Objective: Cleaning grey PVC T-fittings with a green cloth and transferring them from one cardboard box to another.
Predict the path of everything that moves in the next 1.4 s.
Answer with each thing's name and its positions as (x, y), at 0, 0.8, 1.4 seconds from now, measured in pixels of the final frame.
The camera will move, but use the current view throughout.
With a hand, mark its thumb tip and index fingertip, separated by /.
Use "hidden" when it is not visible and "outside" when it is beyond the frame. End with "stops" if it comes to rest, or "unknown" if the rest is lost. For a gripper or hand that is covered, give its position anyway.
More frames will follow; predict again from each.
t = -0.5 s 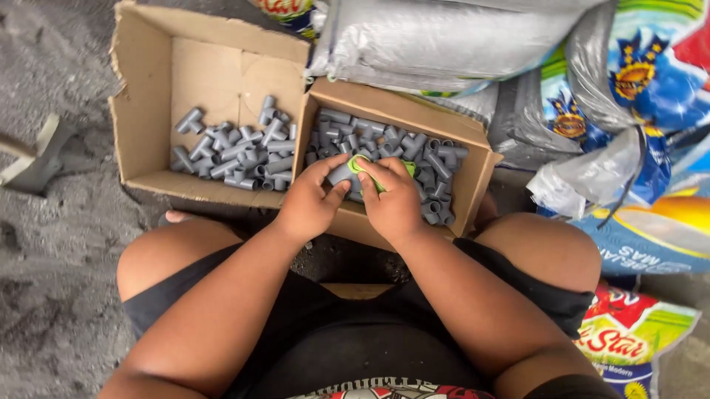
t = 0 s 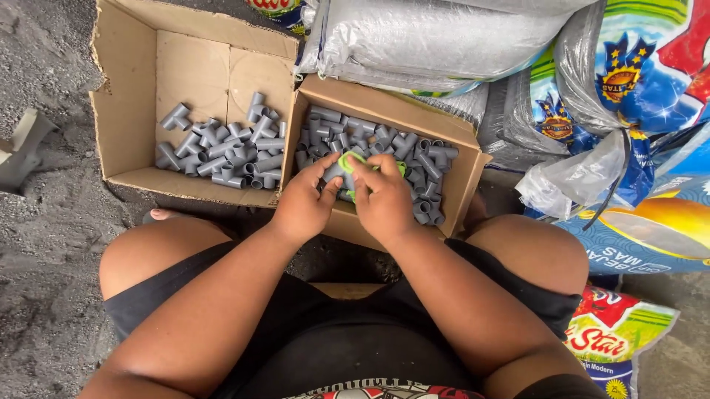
green cloth: (357, 166) (360, 184) (374, 178)
left hand: (338, 178)/(339, 152) (341, 180)/(338, 160) (338, 186)/(343, 171)
right hand: (362, 176)/(350, 156) (368, 166)/(363, 147) (350, 182)/(345, 160)

